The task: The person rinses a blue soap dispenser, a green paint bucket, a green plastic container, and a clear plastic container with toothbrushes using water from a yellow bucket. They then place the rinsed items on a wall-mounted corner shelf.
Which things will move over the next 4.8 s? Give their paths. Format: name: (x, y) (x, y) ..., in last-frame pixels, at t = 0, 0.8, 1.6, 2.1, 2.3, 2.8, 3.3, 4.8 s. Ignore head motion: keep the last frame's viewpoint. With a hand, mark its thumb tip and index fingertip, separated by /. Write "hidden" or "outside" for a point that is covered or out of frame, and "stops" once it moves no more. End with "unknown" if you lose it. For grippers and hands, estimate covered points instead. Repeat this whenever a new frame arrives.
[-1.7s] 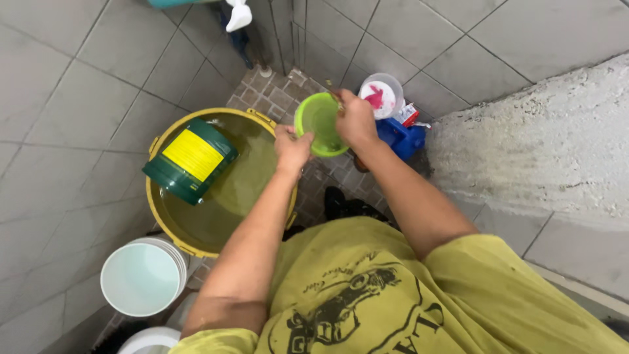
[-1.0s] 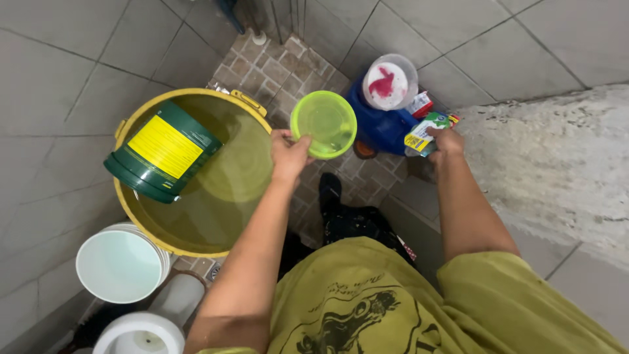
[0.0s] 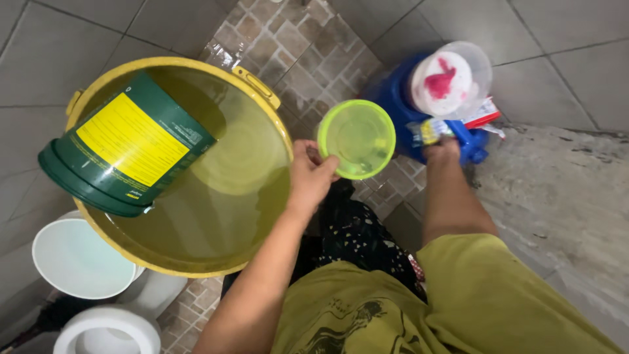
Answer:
clear plastic container: (354, 143) (352, 151) (149, 236) (85, 246) (96, 219) (75, 226) (73, 220) (50, 234)
lime green round lid: (357, 139) (354, 148) (147, 233) (82, 243) (92, 216) (70, 222) (66, 209) (29, 239)
green paint bucket with yellow label: (130, 144) (130, 144) (130, 144) (165, 163) (196, 164) (68, 320) outside outside
green, white and yellow sachet: (430, 132) (421, 138) (358, 213) stops
left hand: (335, 157)/(320, 147) (334, 166)/(319, 156) (133, 265)/(126, 255) (83, 267)/(83, 264) (97, 241)/(97, 237) (72, 238)/(69, 240) (80, 228)/(79, 229) (52, 252)/(51, 251)
right hand: (438, 118)/(435, 111) (445, 125)/(437, 121) (206, 183)/(211, 141) (194, 186)/(200, 178) (222, 188)/(228, 182) (86, 313)/(83, 284) outside (4, 257)/(6, 248)

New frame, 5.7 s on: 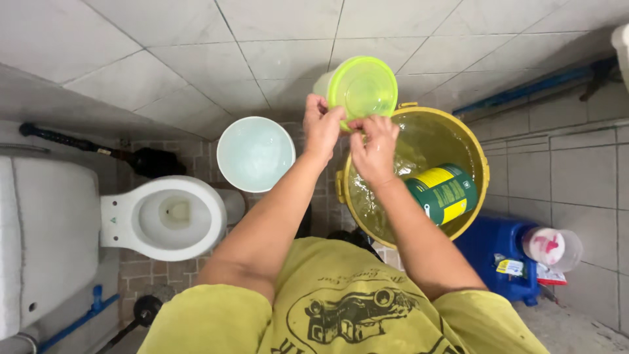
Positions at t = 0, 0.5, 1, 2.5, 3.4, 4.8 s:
clear plastic container: (349, 93) (360, 110) (352, 120) (330, 120) (326, 117) (405, 123)
lime green round lid: (363, 92) (366, 104) (356, 116) (349, 126) (342, 127) (458, 121)
left hand: (343, 110)/(329, 103) (346, 119)/(335, 115) (335, 127)/(326, 121) (331, 132)/(323, 115) (333, 135)/(326, 118) (377, 116)/(373, 108)
right hand: (355, 134)/(353, 129) (356, 135)/(344, 110) (359, 142)/(358, 135) (385, 139)/(390, 139) (354, 100)/(360, 84) (484, 83)/(439, 92)

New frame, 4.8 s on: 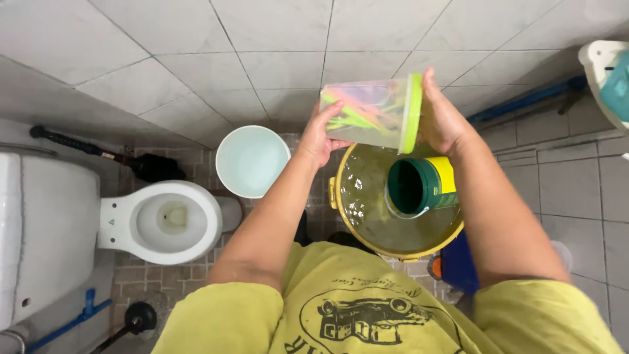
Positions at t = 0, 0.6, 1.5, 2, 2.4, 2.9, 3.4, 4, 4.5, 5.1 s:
clear plastic container: (364, 113) (358, 110) (361, 99) (372, 88) (374, 99) (355, 108) (335, 106) (320, 109) (313, 121) (320, 131)
lime green round lid: (412, 113) (401, 106) (402, 91) (627, 17) hidden hidden hidden hidden hidden hidden
green paint bucket with yellow label: (425, 185) (425, 185) (425, 185) (425, 185) (425, 185) (425, 185) (407, 162) (414, 177) (393, 181) (367, 181)
blue and red toothpaste sachet: hidden hidden hidden (377, 75) (373, 88) (352, 94) (340, 96) (322, 99) (317, 113) (322, 124)
bunch of colorful toothbrushes: (359, 114) (349, 116) (351, 108) (386, 97) (380, 111) (353, 117) (330, 113) (315, 117) (312, 130) hidden
left hand: (336, 103)/(338, 100) (326, 97)/(347, 103) (327, 89)/(349, 98) (324, 89)/(348, 96) (321, 93)/(355, 101) (302, 93)/(341, 101) (323, 122)/(311, 99) (308, 126)/(288, 105) (303, 138)/(285, 113) (310, 139)/(295, 125)
right hand: (429, 73)/(397, 86) (379, 99)/(418, 58) (377, 99)/(428, 46) (579, 40)/outside unknown

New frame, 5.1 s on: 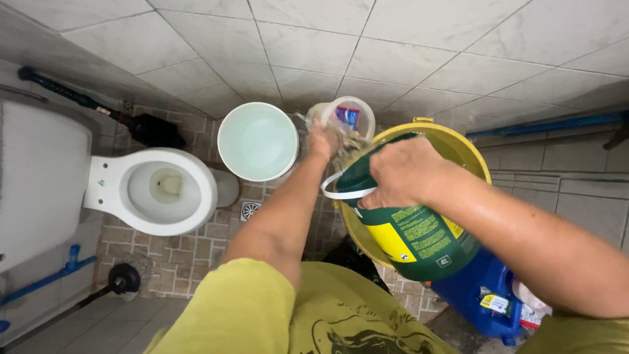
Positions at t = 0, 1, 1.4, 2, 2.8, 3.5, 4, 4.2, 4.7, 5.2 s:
clear plastic container: (343, 123) (355, 119) (378, 119) (379, 106) (383, 101) (370, 112) (398, 119) (399, 113) (394, 113) (386, 133)
green paint bucket with yellow label: (413, 214) (442, 169) (433, 206) stops
blue and red toothpaste sachet: (347, 116) (360, 112) (370, 112) (370, 111) (390, 94) (453, 116) (610, 245) (617, 282) outside outside
bunch of colorful toothbrushes: hidden (358, 130) hidden hidden (369, 125) (365, 123) (395, 130) (395, 125) (393, 126) (386, 145)
left hand: (332, 131)/(316, 113) (345, 135)/(327, 102) (356, 130)/(346, 101) (357, 120)/(348, 90) (362, 119)/(355, 88) (362, 130)/(362, 105) (383, 139)/(393, 110) (379, 138)/(389, 101) (380, 137)/(387, 105) (373, 163)/(370, 122)
right hand: (365, 209)/(396, 186) (430, 178)/(445, 164) (362, 124)/(364, 112) (382, 128)/(379, 112) (380, 105)/(389, 94) (397, 126)/(407, 100) (564, 240)/(579, 224) (585, 283)/(599, 268) outside outside

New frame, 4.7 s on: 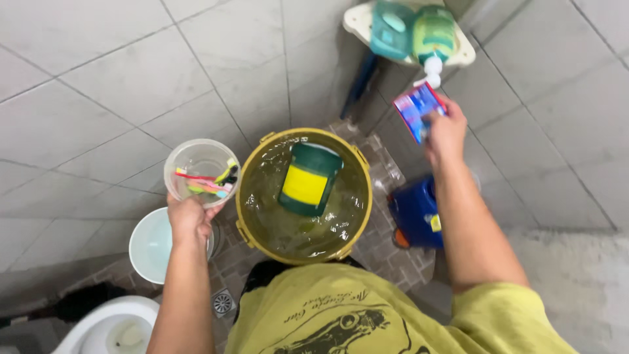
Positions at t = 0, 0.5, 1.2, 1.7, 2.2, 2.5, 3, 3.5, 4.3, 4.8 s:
clear plastic container: (201, 173) (202, 190) (212, 168) (209, 169) (215, 173) (220, 171) (203, 179) (197, 173) (204, 175) (202, 180)
blue and red toothpaste sachet: (420, 111) (407, 31) (363, 60) hidden hidden hidden hidden hidden hidden hidden
bunch of colorful toothbrushes: (208, 182) (209, 198) (214, 191) (221, 197) (227, 202) (220, 198) (208, 190) (221, 177) (238, 182) (236, 181)
left hand: (201, 196)/(193, 171) (205, 217)/(186, 190) (204, 194)/(173, 175) (206, 202)/(176, 177) (210, 200)/(183, 178) (217, 202)/(191, 176) (181, 189)/(183, 179) (219, 174)/(195, 161) (227, 158)/(237, 169) (241, 171)/(240, 165)
right hand: (426, 116)/(432, 99) (421, 10)/(419, 13) (192, 168)/(190, 162) (214, 192)/(213, 182) (221, 192)/(220, 185) (222, 193)/(220, 186) (207, 152)/(202, 124) (224, 183)/(214, 171) (229, 186)/(220, 179) (227, 188)/(218, 178)

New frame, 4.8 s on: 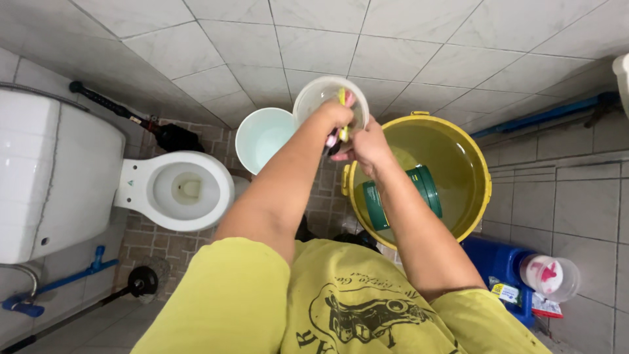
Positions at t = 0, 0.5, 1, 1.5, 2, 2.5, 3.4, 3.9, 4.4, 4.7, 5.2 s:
clear plastic container: (330, 108) (366, 110) (422, 83) (460, 73) (363, 125) (364, 122) (361, 123) (337, 130) (326, 135) (325, 133) (338, 128)
green paint bucket with yellow label: (401, 199) (401, 199) (401, 199) (401, 199) (401, 199) (401, 199) (401, 199) (385, 205) (386, 201) (385, 186) (349, 200)
bunch of colorful toothbrushes: (340, 124) (339, 127) (335, 126) (338, 85) (343, 75) (340, 103) (351, 120) (326, 129) (318, 137) (315, 136) (333, 131)
left hand: (352, 118)/(352, 112) (355, 128)/(355, 127) (352, 120)/(346, 117) (347, 91)/(338, 74) (358, 83)/(344, 66) (354, 105)/(338, 90) (342, 138)/(315, 109) (330, 147)/(322, 136) (316, 151)/(307, 136) (312, 145)/(305, 129) (321, 136)/(316, 125)
right hand: (348, 129)/(344, 115) (371, 136)/(382, 107) (398, 114)/(450, 98) (416, 116)/(472, 92) (358, 148)/(361, 133) (357, 146)/(367, 126) (364, 141)/(370, 129) (397, 196)/(430, 197) (408, 192)/(418, 200) (390, 192)/(406, 189) (358, 189)/(375, 176)

